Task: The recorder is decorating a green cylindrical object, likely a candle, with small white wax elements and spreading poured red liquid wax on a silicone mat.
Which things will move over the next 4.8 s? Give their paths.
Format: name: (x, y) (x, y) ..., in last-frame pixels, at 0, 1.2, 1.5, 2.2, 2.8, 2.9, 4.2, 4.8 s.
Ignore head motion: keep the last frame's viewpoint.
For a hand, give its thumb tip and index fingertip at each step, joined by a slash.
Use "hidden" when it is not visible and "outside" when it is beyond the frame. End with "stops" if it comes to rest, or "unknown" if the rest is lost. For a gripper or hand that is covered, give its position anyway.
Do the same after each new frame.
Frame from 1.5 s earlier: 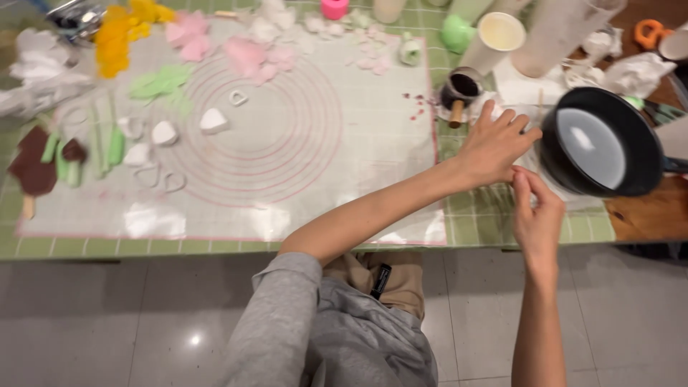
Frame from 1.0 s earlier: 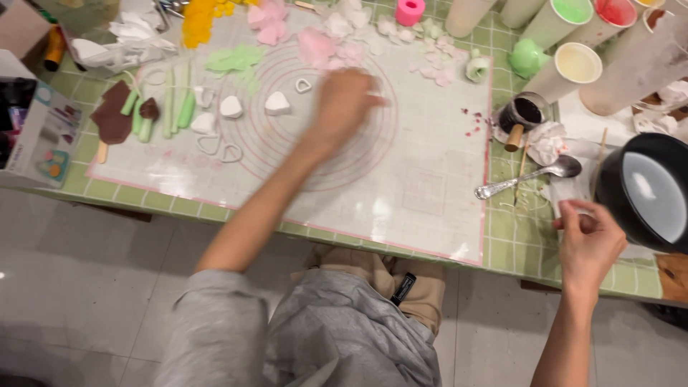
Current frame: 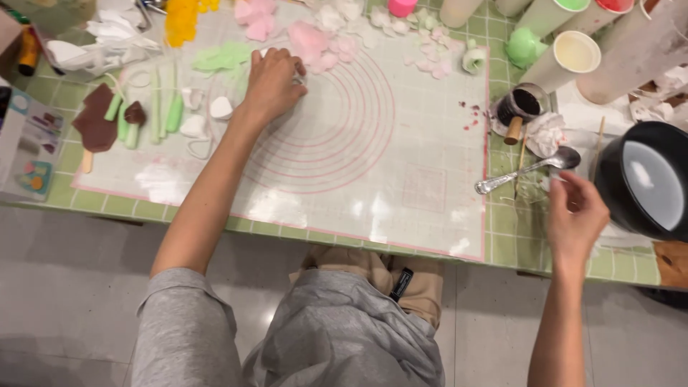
metal spoon: (533, 168) (533, 168) (533, 168) (494, 121) (457, 77) (409, 70) (317, 93) (318, 94)
small glass cup with wooden handle: (520, 106) (536, 108) (542, 111) (647, 104) (606, 95) (565, 94) (389, 108) (401, 106)
left hand: (300, 91)/(301, 77) (420, 121)/(422, 118) (438, 133)/(441, 129) (503, 181)/(506, 172) (424, 106)/(421, 108) (379, 98)/(377, 102) (295, 118)/(296, 122) (294, 119)/(296, 123)
right hand: (557, 181)/(561, 175) (529, 130)/(506, 137) (540, 140)/(520, 146) (649, 145)/(611, 149) (613, 145)/(574, 145) (577, 141)/(542, 143) (413, 143)/(401, 151) (426, 141)/(415, 148)

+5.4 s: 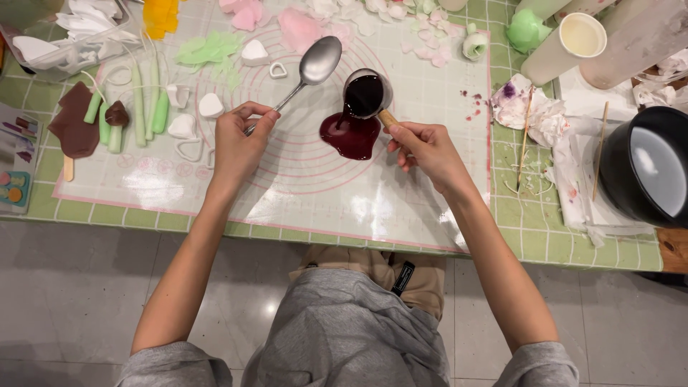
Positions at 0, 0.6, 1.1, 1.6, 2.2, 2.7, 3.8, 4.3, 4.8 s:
metal spoon: (298, 85) (303, 87) (303, 85) (317, 117) (317, 139) (341, 128) (340, 157) (349, 128) (343, 158)
small glass cup with wooden handle: (365, 94) (389, 107) (418, 97) (436, 89) (521, 96) (524, 95) stops
left hand: (274, 115)/(276, 118) (277, 114)/(279, 118) (282, 116)/(273, 125) (293, 139)/(285, 125) (289, 150)/(290, 139) (315, 139)/(316, 127) (310, 162)/(315, 150) (323, 132)/(324, 122) (314, 163)/(317, 151)
right hand: (394, 128)/(384, 135) (418, 142)/(408, 145) (443, 133)/(432, 139) (462, 122)/(439, 131) (529, 123)/(506, 127) (539, 123)/(516, 133) (495, 132)/(481, 155) stops

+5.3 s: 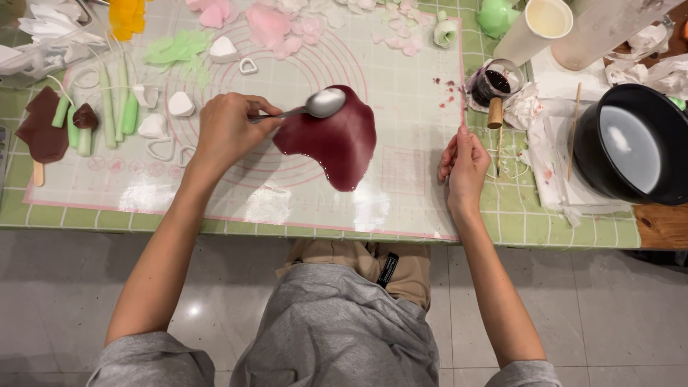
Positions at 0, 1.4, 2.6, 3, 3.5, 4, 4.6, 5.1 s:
metal spoon: (298, 111) (263, 122) (290, 175) (297, 183) (277, 175) (266, 167) (287, 182) (296, 195)
left hand: (278, 124)/(278, 114) (242, 138)/(237, 126) (266, 189)/(264, 180) (272, 200)/(273, 193) (254, 190)/(252, 182) (244, 183)/(240, 173) (263, 196)/(260, 187) (270, 208)/(270, 201)

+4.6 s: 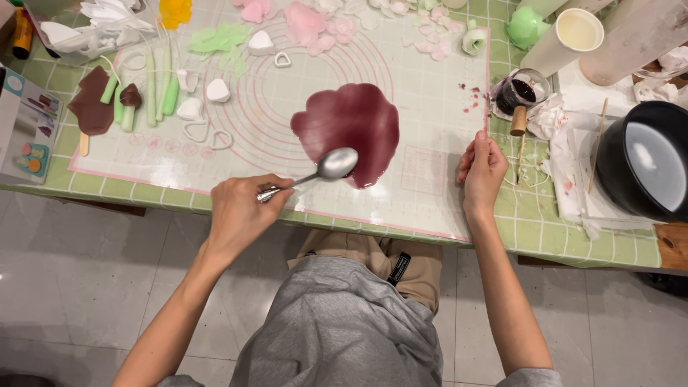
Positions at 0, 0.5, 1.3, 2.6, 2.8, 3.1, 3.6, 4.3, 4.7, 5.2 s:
metal spoon: (312, 176) (319, 190) (272, 150) (311, 185) (324, 177) (322, 113) (343, 123) (354, 133) (333, 95) (330, 90)
left hand: (287, 189)/(286, 180) (293, 201)/(294, 193) (248, 165)/(244, 155) (281, 192)/(283, 182) (293, 186)/(297, 177) (298, 123)/(300, 114) (320, 126)/(325, 118) (333, 138)/(334, 130) (317, 103)/(318, 96) (315, 96)/(313, 87)

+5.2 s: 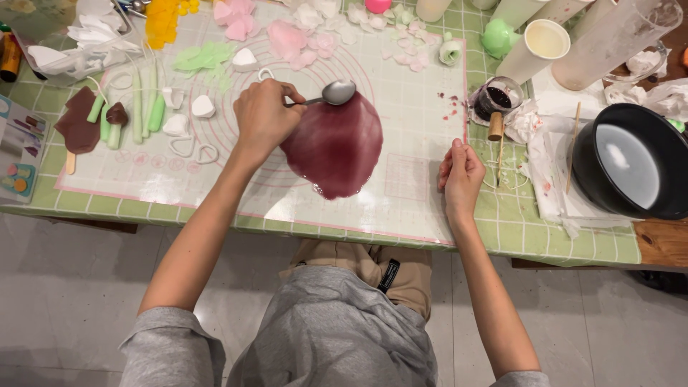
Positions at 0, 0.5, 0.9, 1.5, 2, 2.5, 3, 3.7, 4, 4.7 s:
metal spoon: (315, 101) (340, 121) (323, 105) (332, 134) (338, 101) (341, 112) (337, 118) (334, 86) (336, 86) (264, 126)
left hand: (300, 108)/(298, 100) (321, 129)/(322, 123) (307, 114)/(308, 108) (312, 141)/(314, 134) (310, 117)/(317, 115) (316, 123)/(325, 120) (308, 130)/(318, 128) (305, 101)/(311, 93) (316, 104)/(313, 93) (244, 142)/(245, 136)

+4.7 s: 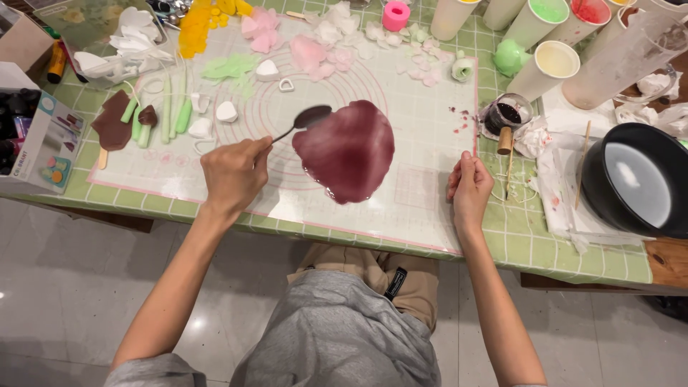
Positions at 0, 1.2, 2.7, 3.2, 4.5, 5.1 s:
metal spoon: (288, 132) (300, 150) (286, 143) (310, 166) (337, 131) (344, 111)
left hand: (268, 146)/(270, 140) (276, 159)/(270, 152) (269, 154)/(259, 148) (289, 175)/(285, 166) (313, 136)/(312, 127) (326, 119)/(325, 112)

